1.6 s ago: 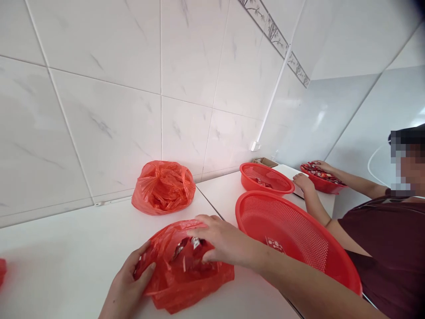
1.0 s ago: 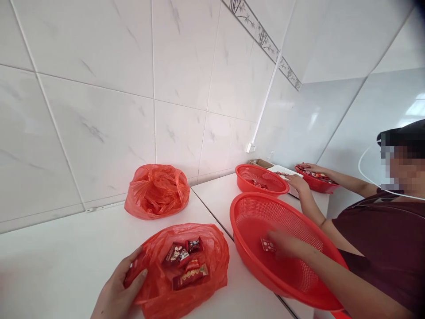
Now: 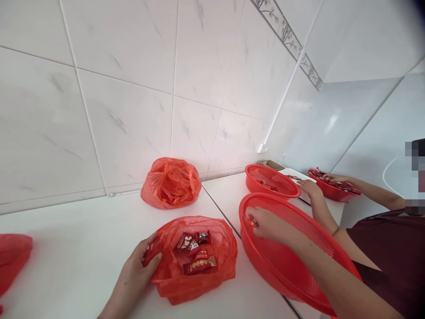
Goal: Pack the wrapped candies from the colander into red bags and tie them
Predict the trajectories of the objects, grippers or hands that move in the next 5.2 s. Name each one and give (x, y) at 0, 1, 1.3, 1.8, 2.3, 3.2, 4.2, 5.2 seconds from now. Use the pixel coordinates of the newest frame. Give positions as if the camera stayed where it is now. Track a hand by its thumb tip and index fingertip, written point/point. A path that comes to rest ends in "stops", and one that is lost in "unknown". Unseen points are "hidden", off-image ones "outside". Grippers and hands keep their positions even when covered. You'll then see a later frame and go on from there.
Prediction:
red candy with white dots: (253, 222) (191, 264) (191, 264) (191, 264) (191, 264) (191, 264) hidden hidden
left hand: (159, 251)/(156, 235) (158, 252)/(156, 235) (160, 251)/(158, 238) (160, 265)/(163, 259) (148, 245)/(147, 248) (149, 244)/(144, 244) (118, 209)/(125, 212) (190, 238)/(182, 215)
right hand: (260, 223)/(256, 222) (222, 271)/(224, 254) (223, 275)/(223, 257) (221, 279)/(221, 257) (226, 274)/(230, 251) (232, 274)/(233, 262) (233, 185)/(225, 179) (185, 208)/(185, 231)

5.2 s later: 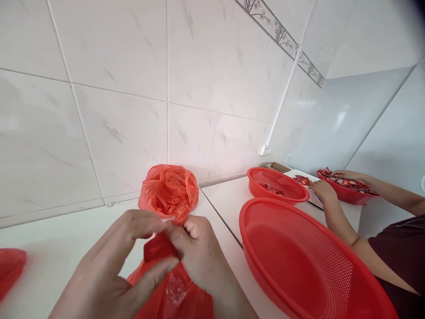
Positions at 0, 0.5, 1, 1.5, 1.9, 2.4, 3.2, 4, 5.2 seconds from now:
red plastic bag: (173, 284) (172, 286) (171, 285) (169, 282) (176, 279) (181, 288) (15, 262) (10, 271) (10, 271)
left hand: (172, 256)/(162, 230) (167, 240)/(169, 248) (162, 233)/(159, 248) (158, 240)/(155, 253) outside (153, 306)/(188, 269) (24, 304)/(49, 275) (191, 247)/(200, 240) (160, 210)/(167, 209)
right hand: (167, 221)/(168, 248) (174, 214)/(156, 242) (175, 242)/(161, 237) (181, 221)/(169, 218) (196, 220)/(189, 221) (206, 220)/(205, 227) (205, 221)/(204, 228) (206, 222)/(203, 227) (193, 227)/(186, 232)

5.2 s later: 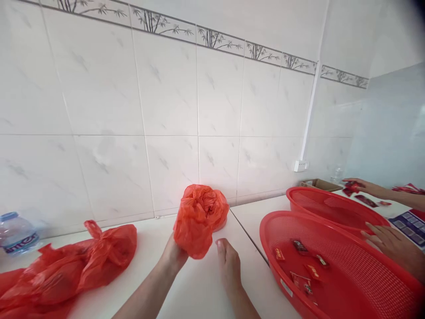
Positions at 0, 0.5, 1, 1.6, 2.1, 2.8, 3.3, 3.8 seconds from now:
red plastic bag: (195, 223) (209, 258) (210, 269) (208, 267) (208, 256) (202, 277) (214, 273) (204, 307)
left hand: (194, 218)/(199, 218) (193, 253)/(191, 260) (188, 254)/(197, 249) (206, 272)/(207, 273) (168, 248)/(172, 246) (181, 261)/(178, 260) (168, 262)/(164, 248) (189, 270)/(189, 271)
right hand: (221, 239)/(216, 245) (235, 255)/(237, 254) unknown

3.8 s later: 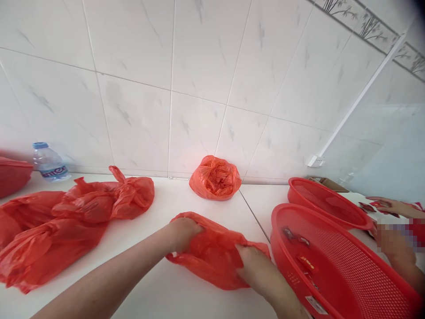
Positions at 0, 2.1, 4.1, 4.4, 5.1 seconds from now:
black and red wrapped candy: (288, 234) (288, 234) hidden (234, 237) (208, 235)
left hand: (206, 225)/(205, 226) (191, 226)/(193, 222) (194, 229)/(196, 224) (195, 233)/(197, 224) (197, 229)/(199, 221)

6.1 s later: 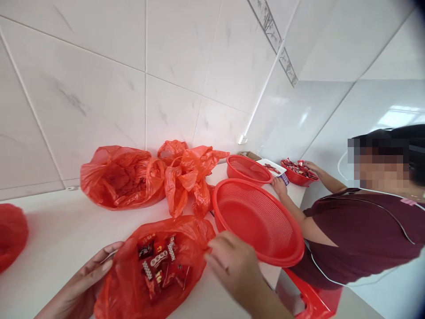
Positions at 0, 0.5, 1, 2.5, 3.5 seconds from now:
red plastic bag: (156, 269) (161, 266) (166, 264) (144, 248) (151, 285)
right hand: (213, 249)/(211, 247) (259, 256)/(246, 248) (248, 219)/(241, 213) (238, 185)/(234, 185) unknown

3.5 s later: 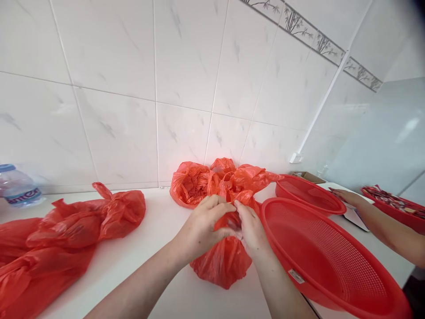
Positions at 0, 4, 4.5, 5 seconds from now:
red plastic bag: (222, 255) (95, 215) stops
red plastic bag: hidden (231, 157) (220, 195) (204, 255)
left hand: (232, 223)/(234, 217) (228, 150)/(228, 149) unknown

